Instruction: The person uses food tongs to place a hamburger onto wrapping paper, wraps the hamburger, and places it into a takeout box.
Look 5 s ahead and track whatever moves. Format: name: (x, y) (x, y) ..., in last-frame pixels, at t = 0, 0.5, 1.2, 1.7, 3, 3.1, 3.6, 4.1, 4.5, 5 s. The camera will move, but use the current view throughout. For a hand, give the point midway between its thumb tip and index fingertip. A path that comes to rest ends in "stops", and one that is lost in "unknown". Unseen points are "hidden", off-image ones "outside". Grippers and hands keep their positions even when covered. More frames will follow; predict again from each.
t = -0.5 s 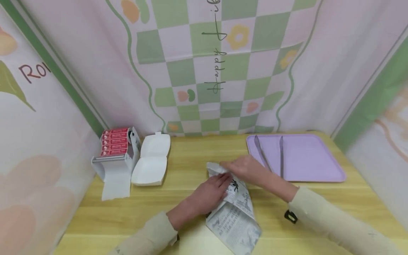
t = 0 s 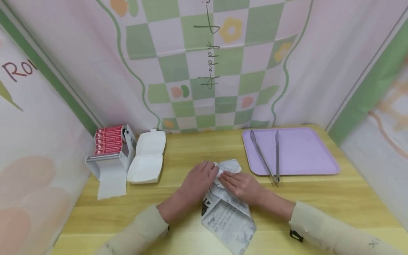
left hand: (222, 174) (227, 176) (234, 186) (236, 190) (220, 174) (222, 174) (213, 172) (224, 185) (228, 195) (235, 188)
right hand: (231, 180) (246, 161) (237, 164) (243, 162) (238, 177) (238, 177) (238, 178) (237, 180) (238, 190) (240, 201)

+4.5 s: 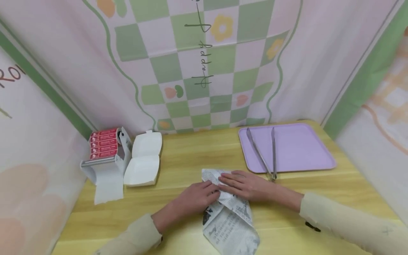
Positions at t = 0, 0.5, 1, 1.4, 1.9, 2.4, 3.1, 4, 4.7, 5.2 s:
hamburger in newsprint wrapping paper: (226, 200) (228, 202) (237, 202) (234, 200) (228, 201) (227, 198) (227, 199) (227, 198) (222, 187) (224, 183)
left hand: (226, 194) (232, 187) (241, 190) (239, 190) (225, 200) (222, 202) (223, 202) (224, 202) (223, 195) (217, 189)
right hand: (235, 188) (237, 200) (261, 200) (251, 191) (246, 194) (244, 201) (251, 211) (247, 200) (246, 197) (251, 189)

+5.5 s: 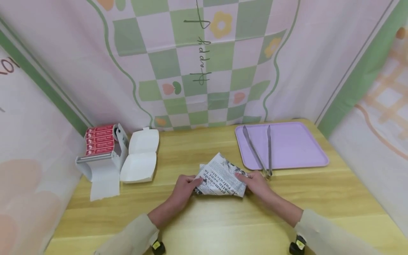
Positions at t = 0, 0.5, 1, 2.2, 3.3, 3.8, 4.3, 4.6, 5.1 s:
hamburger in newsprint wrapping paper: (221, 178) (218, 178) (218, 178) (217, 177) (211, 178) (204, 171) (203, 170) (194, 164) (198, 163)
left hand: (211, 183) (208, 181) (209, 189) (231, 177) (231, 177) (218, 178) (219, 177) (213, 170) (212, 162)
right hand: (245, 180) (245, 181) (248, 179) (247, 178) (245, 187) (239, 192) (214, 153) (214, 157) (213, 153)

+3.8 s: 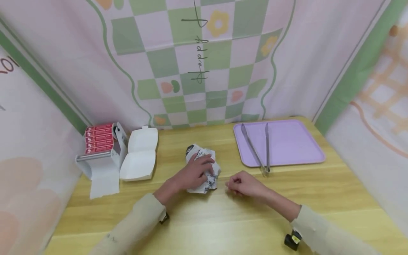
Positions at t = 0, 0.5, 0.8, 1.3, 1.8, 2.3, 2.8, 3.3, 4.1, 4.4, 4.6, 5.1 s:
hamburger in newsprint wrapping paper: (203, 169) (202, 168) (192, 162) (197, 161) stops
white sticker roll backing strip: (105, 179) (105, 179) (105, 179) (105, 179) (105, 179) (105, 179) (103, 178) (97, 183) (93, 186) (99, 183) stops
left hand: (217, 175) (218, 174) (212, 167) (210, 159) (214, 159) (163, 167) (103, 179) (98, 183) (99, 190) unknown
right hand: (237, 188) (212, 150) (212, 155) (211, 151) (204, 158) (205, 160) unknown

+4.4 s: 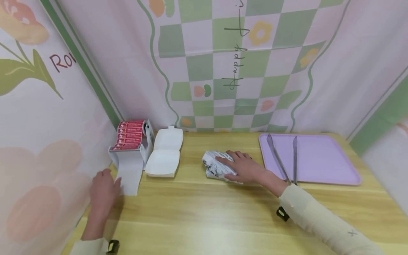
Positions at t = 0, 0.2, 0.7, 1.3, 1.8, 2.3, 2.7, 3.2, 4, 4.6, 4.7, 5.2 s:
red sealing sticker: hidden hidden (129, 145) (130, 143) (111, 141) (182, 172) (205, 180) (209, 192) (227, 184) stops

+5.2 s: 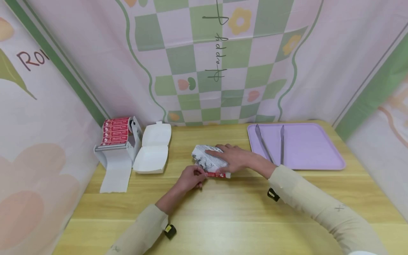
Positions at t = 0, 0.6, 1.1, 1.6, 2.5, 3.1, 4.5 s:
hamburger in newsprint wrapping paper: (212, 160) (211, 161) (211, 161) (211, 161) (211, 161) (213, 161) (218, 166)
left hand: (215, 176) (214, 178) (215, 176) (215, 175) (212, 165) (209, 167) (223, 167)
right hand: (219, 161) (217, 166) (217, 169) (218, 169) (219, 169) (220, 169) (230, 165)

